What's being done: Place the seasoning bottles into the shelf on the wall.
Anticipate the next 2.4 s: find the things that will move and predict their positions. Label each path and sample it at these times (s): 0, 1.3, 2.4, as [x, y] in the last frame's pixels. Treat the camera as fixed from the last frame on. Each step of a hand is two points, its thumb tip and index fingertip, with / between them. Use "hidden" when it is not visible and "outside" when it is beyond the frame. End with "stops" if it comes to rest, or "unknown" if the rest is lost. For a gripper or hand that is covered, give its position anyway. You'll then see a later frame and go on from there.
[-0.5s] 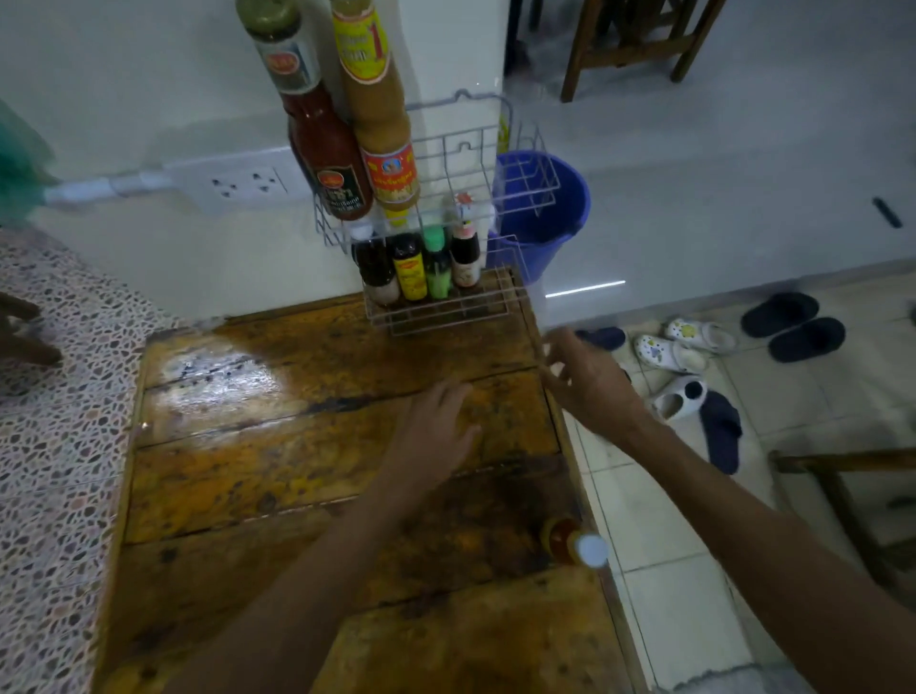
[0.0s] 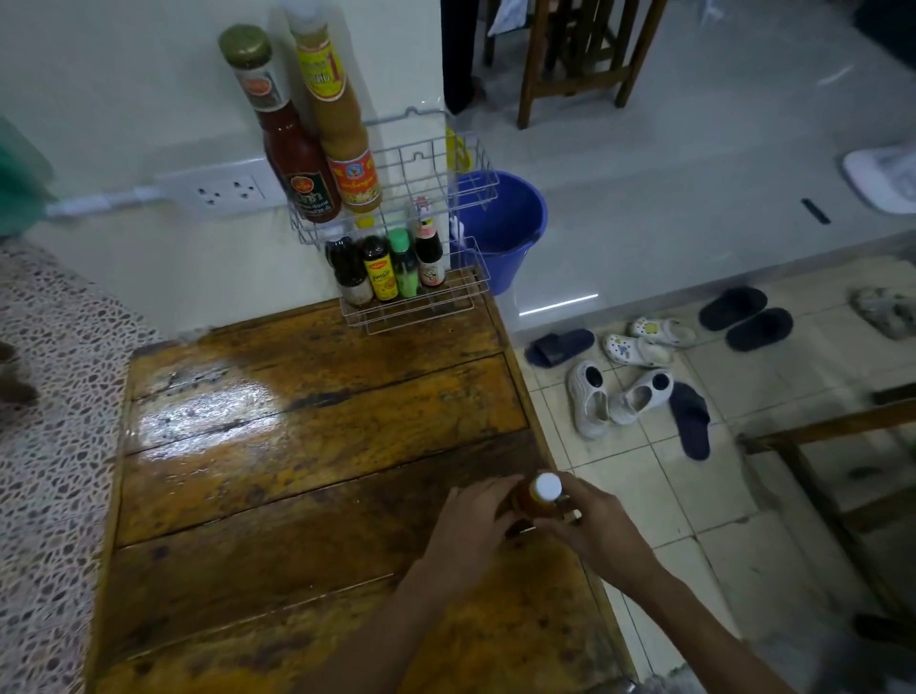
small orange sauce bottle with white cap: [537, 497] [457, 238] [456, 235]
left hand: [520, 508]/[521, 473] [452, 384]/[421, 345] [449, 387]/[421, 350]
right hand: [536, 527]/[536, 476] [455, 258]/[465, 240] [458, 255]/[464, 229]

